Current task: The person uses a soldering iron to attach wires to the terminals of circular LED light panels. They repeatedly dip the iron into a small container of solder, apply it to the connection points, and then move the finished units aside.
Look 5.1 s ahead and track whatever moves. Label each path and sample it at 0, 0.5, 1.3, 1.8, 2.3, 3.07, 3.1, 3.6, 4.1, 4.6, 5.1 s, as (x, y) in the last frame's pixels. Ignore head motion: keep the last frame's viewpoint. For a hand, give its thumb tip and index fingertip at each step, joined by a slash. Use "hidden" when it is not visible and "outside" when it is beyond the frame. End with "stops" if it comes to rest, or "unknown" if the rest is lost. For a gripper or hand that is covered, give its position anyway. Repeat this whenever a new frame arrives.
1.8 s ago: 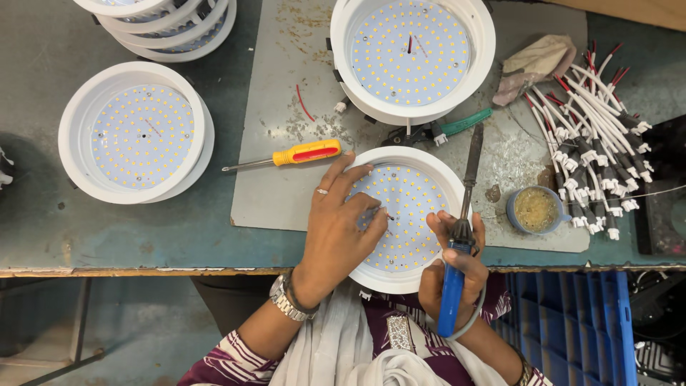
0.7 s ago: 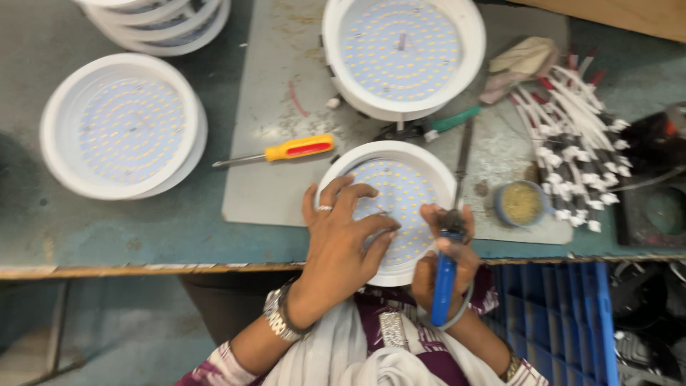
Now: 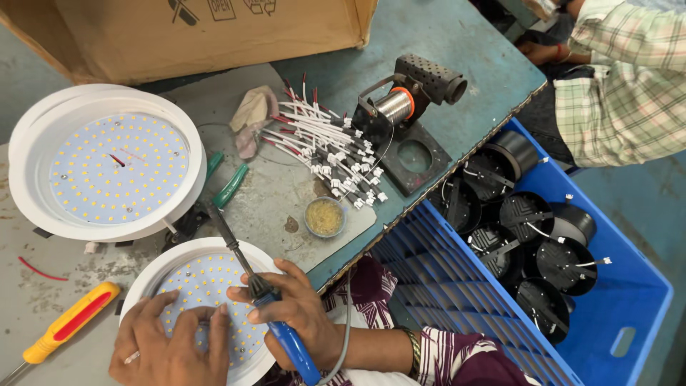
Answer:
blue-handled soldering iron: (263, 294) (366, 212) (369, 186) (384, 177) (319, 232) (309, 239) (309, 238) (384, 152) (396, 180) (392, 239) (386, 245)
small blue cup of soldering flux: (324, 218) (324, 218) (324, 218) (334, 217) (289, 285) (274, 292) (274, 292) (334, 196) (313, 208) stops
round white LED light panel: (204, 313) (215, 311) (225, 306) (247, 302) (257, 296) stops
left hand: (221, 312)/(205, 311) (217, 322)/(212, 314) (224, 318)/(217, 311) (248, 312)/(240, 308) (256, 308)/(252, 302) (254, 302)/(250, 302) (255, 302)/(249, 302) (249, 303)/(242, 305) (242, 305)/(238, 307) (247, 306)/(241, 305) (248, 306)/(242, 303)
right hand: (273, 328)/(257, 313) (331, 243)/(354, 218) (327, 240)/(355, 195) (338, 238)/(379, 194) (317, 300)/(312, 258) (305, 301)/(301, 265) (305, 300)/(301, 265) (346, 204)/(376, 168) (412, 222)/(414, 174) (399, 231)/(413, 207) (391, 238)/(409, 212)

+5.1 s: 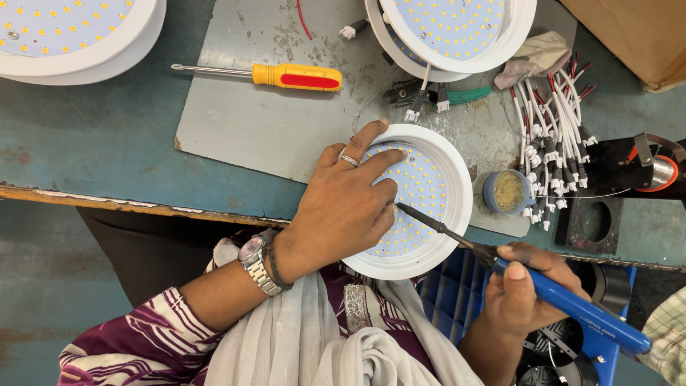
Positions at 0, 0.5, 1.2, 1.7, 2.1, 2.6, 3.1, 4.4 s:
blue-handled soldering iron: (506, 266) (508, 265) (521, 264) (545, 244) (540, 193) (483, 187) (450, 184) (452, 180)
round white LED light panel: (398, 202) (398, 201) (399, 201) (398, 200) (403, 196) (351, 184) (371, 183) (370, 185)
left hand: (387, 206)/(381, 198) (388, 208)/(381, 200) (389, 208)/(381, 200) (388, 206)/(380, 200) (359, 261)/(358, 223) (345, 127)/(363, 84) (366, 176)/(348, 171) (367, 202)/(366, 198)
right hand: (522, 267)/(556, 264) (523, 264)/(565, 264) (541, 264)/(557, 261) (563, 268)/(581, 248) (524, 229)/(541, 209) (466, 213)/(483, 194) (410, 215)/(443, 199) (402, 211)/(445, 190)

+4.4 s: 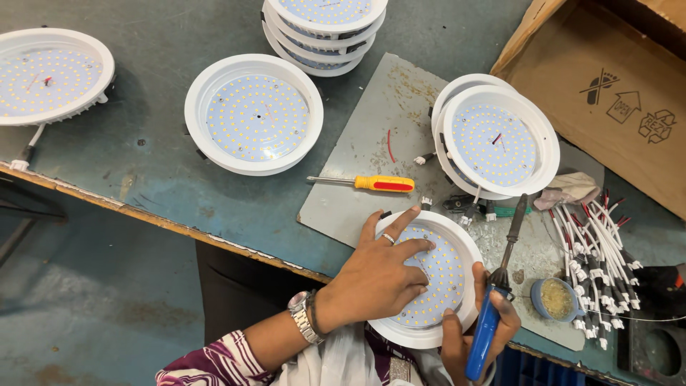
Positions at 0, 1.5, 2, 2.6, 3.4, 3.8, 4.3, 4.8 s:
blue-handled soldering iron: (497, 287) (595, 323) (555, 318) (505, 294) (502, 293) (582, 318) (623, 318) outside
small blue cup of soldering flux: (554, 298) (554, 298) (483, 323) (448, 306) (446, 304) (507, 308) (543, 292) (543, 292)
round white LED light panel: (421, 279) (403, 287) (417, 287) stops
left hand: (420, 292)/(418, 289) (399, 294)/(396, 291) (408, 296)/(403, 288) (416, 293)/(409, 289) (419, 295)/(409, 289) (419, 292)/(406, 287) (411, 292)/(400, 289) (413, 289)/(402, 287)
right hand: (448, 310)/(491, 295) (509, 315)/(584, 318) (457, 348)/(544, 334) (432, 332)/(491, 307) (431, 329)/(489, 306) (485, 329)/(573, 328) (536, 309)/(618, 326) outside

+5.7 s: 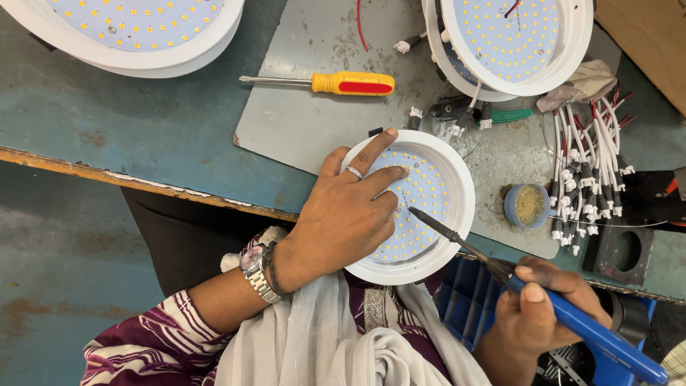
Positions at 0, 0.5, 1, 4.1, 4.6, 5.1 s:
blue-handled soldering iron: (519, 283) (505, 277) (521, 284) hidden (541, 253) (583, 275)
round white LED light panel: (514, 18) (514, 18) (514, 18) (514, 18) (521, 22) (484, 129)
left hand: (390, 215)/(381, 212) (390, 216)/(379, 212) (390, 215)/(383, 209) outside (437, 104)/(458, 59) (380, 190)/(415, 181)
right hand: (540, 283)/(566, 277) (518, 275)/(516, 268) (539, 284)/(551, 280) unknown

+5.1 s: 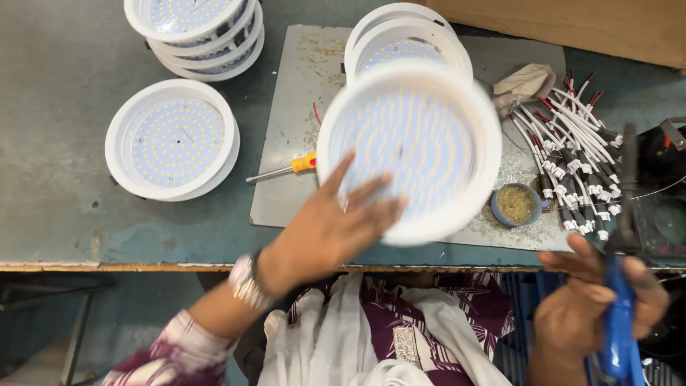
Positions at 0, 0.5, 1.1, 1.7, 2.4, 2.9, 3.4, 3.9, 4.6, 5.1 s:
blue-handled soldering iron: (622, 257) (461, 225) (443, 229) (445, 226) (448, 216) (452, 212) (452, 211) (448, 175) (443, 189) (455, 219)
round white LED light panel: (408, 152) (388, 229) (389, 227) (386, 227) (386, 223) (388, 222) (388, 222) (385, 214) (385, 219) (397, 236)
left hand: (370, 227)/(393, 211) (386, 282)/(381, 240) (381, 238)/(376, 231) (379, 236)/(369, 232) (369, 232)/(361, 232) (376, 241)/(383, 235) (391, 243)/(386, 233) (384, 221)/(377, 211) (375, 227)/(377, 220) (387, 245)/(385, 239)
right hand: (598, 286)/(618, 262) (430, 257)/(454, 230) (429, 258)/(434, 238) (428, 259)/(437, 228) (430, 256)/(440, 222) (433, 252)/(444, 217) (434, 251)/(445, 215) (438, 227)/(444, 186) (436, 235)/(438, 198) (444, 260)/(452, 229)

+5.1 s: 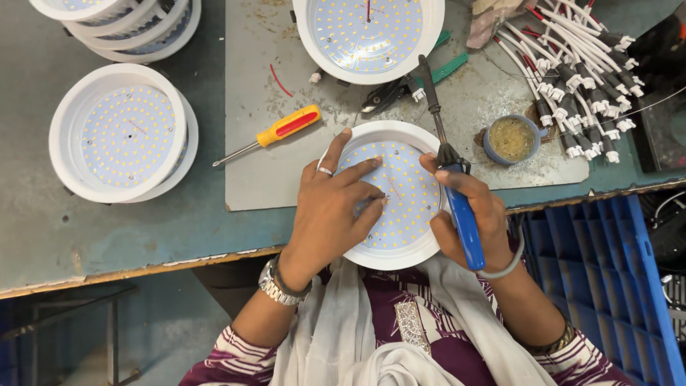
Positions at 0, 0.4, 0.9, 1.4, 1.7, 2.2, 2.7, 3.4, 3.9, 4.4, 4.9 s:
blue-handled soldering iron: (450, 165) (455, 170) (461, 178) (461, 179) (483, 178) (558, 216) (525, 199) (501, 184) (511, 171) (515, 166) (522, 168)
round white LED light panel: (387, 194) (387, 197) (388, 200) (389, 201) (393, 199) (401, 196) stops
right hand: (445, 210)/(447, 176) (443, 211)/(448, 176) (449, 218)/(454, 187) (447, 219)/(452, 188) (458, 215)/(478, 185) (589, 213)/(591, 194) (521, 185)/(528, 180) (487, 175)/(494, 172) (508, 164)/(507, 160) (511, 160)/(510, 161) (525, 155)/(522, 156)

